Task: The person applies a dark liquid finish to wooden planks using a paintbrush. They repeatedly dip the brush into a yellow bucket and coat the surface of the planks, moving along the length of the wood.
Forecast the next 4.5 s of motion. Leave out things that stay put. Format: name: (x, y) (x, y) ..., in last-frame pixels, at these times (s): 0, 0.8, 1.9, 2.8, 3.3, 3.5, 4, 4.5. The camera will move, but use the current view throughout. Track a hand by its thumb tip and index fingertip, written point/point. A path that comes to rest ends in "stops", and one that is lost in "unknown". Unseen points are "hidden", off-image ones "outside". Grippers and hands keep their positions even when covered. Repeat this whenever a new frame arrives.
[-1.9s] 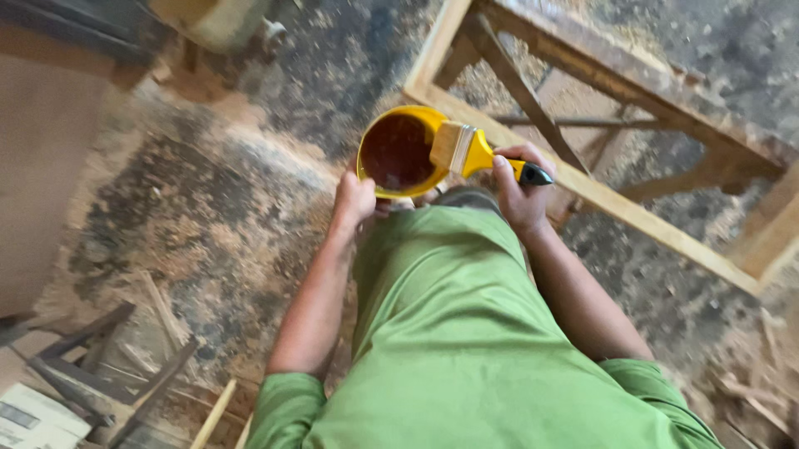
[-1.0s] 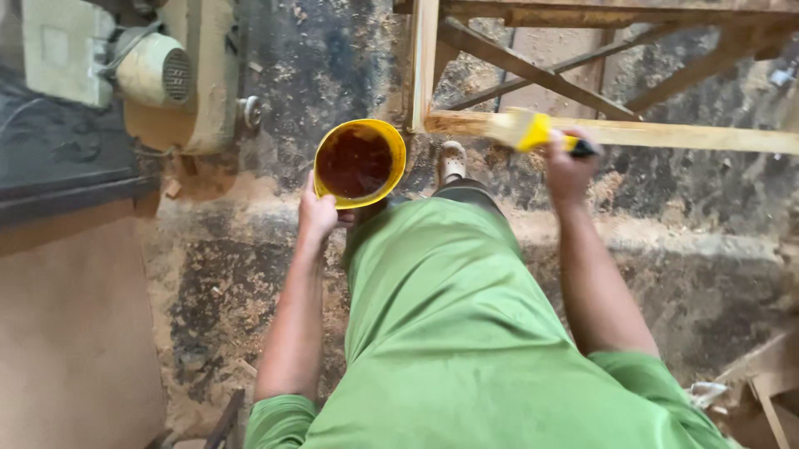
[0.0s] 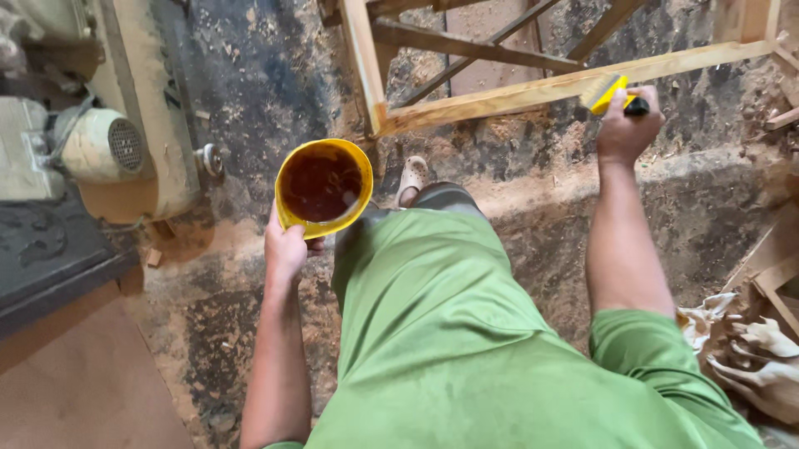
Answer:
yellow plastic bucket: (323, 187) (468, 169) (552, 163) (632, 145) (626, 150) (608, 154) (568, 167) (493, 190)
yellow paintbrush with black handle tip: (613, 96) (768, 58) (679, 94) (759, 73) outside (746, 72) (788, 37) (539, 105)
left hand: (299, 225)/(291, 188) (463, 204)/(462, 198) (527, 190)/(531, 161) (621, 175)/(611, 149) (616, 182)/(606, 158) (600, 188)/(593, 168) (561, 211)/(537, 187) (484, 230)/(466, 206)
right hand: (620, 88)/(610, 94) (782, 56)/(775, 61) (678, 105)/(677, 100) (765, 82)/(756, 82) outside (748, 84)/(746, 77) (795, 22)/(798, 24) (551, 106)/(551, 101)

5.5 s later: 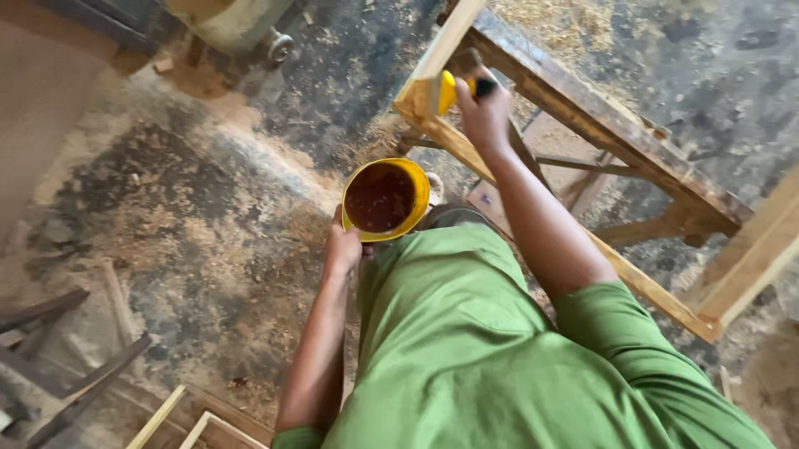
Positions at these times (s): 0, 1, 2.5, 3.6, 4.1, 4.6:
yellow plastic bucket: (385, 200) (451, 39) (440, 14) stops
yellow paintbrush with black handle tip: (449, 92) (554, 6) (459, 100) (604, 207) (461, 81) (455, 95)
left hand: (359, 225)/(357, 205) (412, 66)/(419, 36) (409, 31)/(414, 39) stops
right hand: (460, 84)/(468, 88) outside/(564, 1) (478, 95)/(476, 101) (619, 197)/(617, 202) (473, 72)/(471, 84) (477, 87)/(470, 99)

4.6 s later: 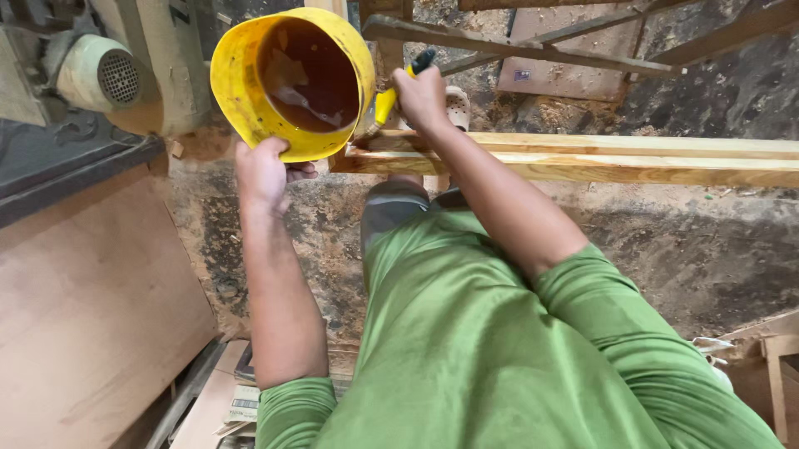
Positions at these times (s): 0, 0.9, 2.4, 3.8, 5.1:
yellow plastic bucket: (293, 85) (299, 86) (307, 86) outside outside
yellow paintbrush with black handle tip: (387, 101) (487, 114) (627, 126) outside outside
left hand: (282, 140)/(293, 130) (282, 138)/(287, 124) (279, 139)/(282, 114) (474, 30)/outside (477, 5)/outside
right hand: (403, 74)/(406, 90) (484, 86)/(495, 84) (645, 108)/(639, 104) outside outside

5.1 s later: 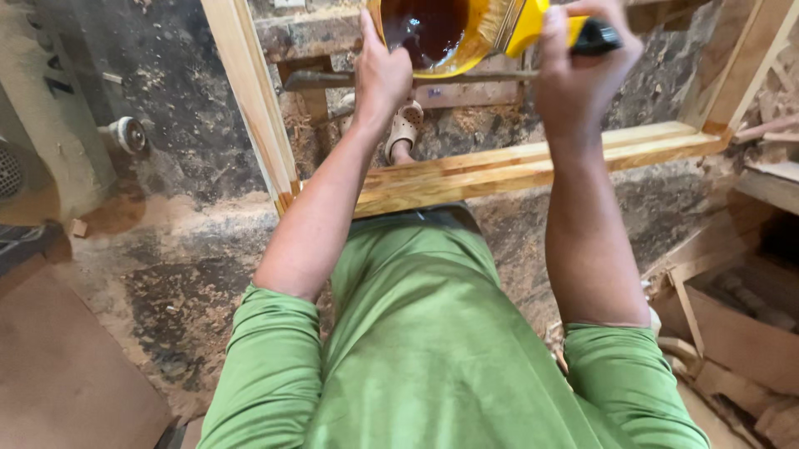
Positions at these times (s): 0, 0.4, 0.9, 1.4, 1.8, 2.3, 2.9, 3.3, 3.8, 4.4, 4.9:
yellow plastic bucket: (431, 25) (438, 30) (429, 36) (418, 34) (415, 31) (413, 34) (419, 52) (424, 52) (406, 29) (401, 16) (409, 2)
yellow paintbrush with black handle tip: (537, 25) (536, 120) (644, 128) (466, 121) (702, 113) (506, 141) (448, 158) (601, 136) (628, 129) (653, 128) (580, 140)
left hand: (395, 58)/(353, 10) (392, 54)/(356, 2) (390, 57)/outside (385, 57)/(385, 22) (387, 58)/(386, 24) (390, 53)/(390, 21) (382, 54)/(378, 42) (385, 53)/(382, 44) (383, 57)/(380, 26) (385, 54)/(388, 33) (394, 47)/(393, 28)
right hand: (554, 10)/(560, 19) (563, 105)/(569, 112) (662, 119)/(669, 118) (477, 98)/(480, 103) (734, 99)/(740, 96) (514, 122)/(524, 119) (469, 166)/(469, 155) (599, 148)/(603, 142) (635, 125)/(641, 121) (668, 105)/(673, 101) (594, 122)/(597, 130)

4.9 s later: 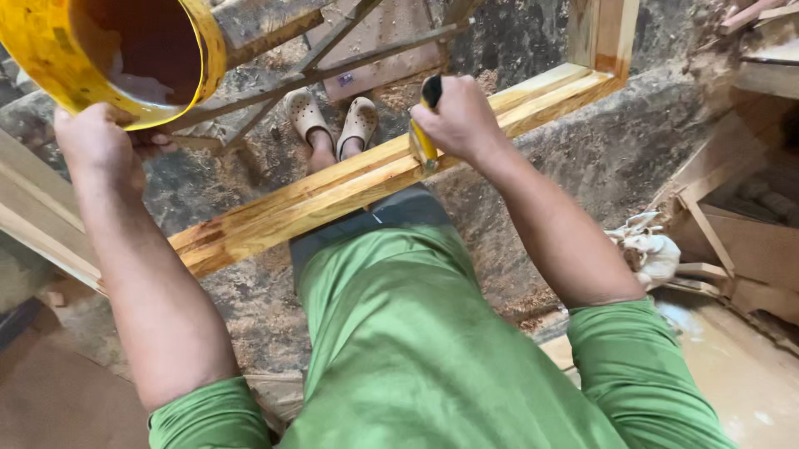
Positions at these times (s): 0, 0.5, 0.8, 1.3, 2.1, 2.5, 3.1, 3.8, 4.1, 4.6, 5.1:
yellow plastic bucket: (115, 52) (162, 47) (243, 30) (263, 24) (268, 33) (279, 36) (260, 19) (267, 13) (264, 11) (275, 19) (296, 25)
yellow paintbrush with black handle tip: (424, 131) (585, 52) (591, 49) (602, 27) (544, 47) (539, 35) (551, 44) (562, 49) (563, 47) (453, 86) (409, 103)
left hand: (117, 109)/(115, 85) (177, 108)/(179, 80) (243, 78)/(240, 46) (259, 66)/(248, 35) (254, 70)/(239, 31) (256, 69)/(242, 30) (255, 67)/(243, 32) (258, 66)/(249, 29) (256, 67)/(246, 28) (254, 71)/(245, 30) (257, 72)/(214, 14)
right hand: (432, 107)/(440, 115) (594, 33)/(596, 44) (594, 20)/(596, 40) (609, 5)/(610, 27) (548, 27)/(553, 31) (534, 15)/(548, 19) (559, 10)/(568, 19) (576, 17)/(586, 26) (576, 16)/(581, 28) (462, 55)/(470, 60) (401, 98)/(408, 100)

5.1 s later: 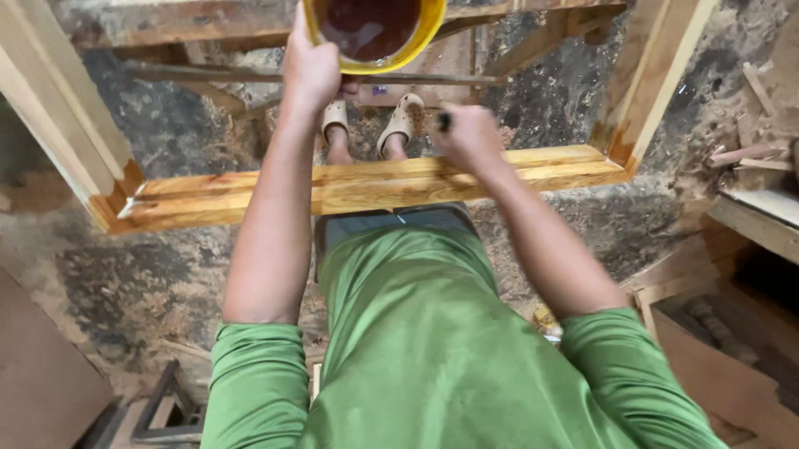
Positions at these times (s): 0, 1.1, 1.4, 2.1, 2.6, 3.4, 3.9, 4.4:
yellow plastic bucket: (375, 25) (236, 60) (113, 105) (27, 183) (122, 245) (82, 315) (68, 307) (154, 281)
yellow paintbrush with black handle tip: (446, 128) (245, 180) (428, 163) (266, 186) (523, 177) (226, 150) (173, 215) (157, 304)
left hand: (325, 52)/outside (181, 69)/(202, 64) (80, 136)/(81, 107) (52, 243)/(60, 215) (140, 303)/(153, 282) (99, 361)/(108, 342) (65, 350)/(37, 316) (136, 320)/(131, 293)
right hand: (440, 122)/(445, 125) (252, 185)/(249, 169) (432, 164)/(433, 153) (270, 180)/(274, 173) (537, 167)/(539, 171) (196, 136)/(218, 122) (214, 231)/(199, 219) (190, 318)/(169, 313)

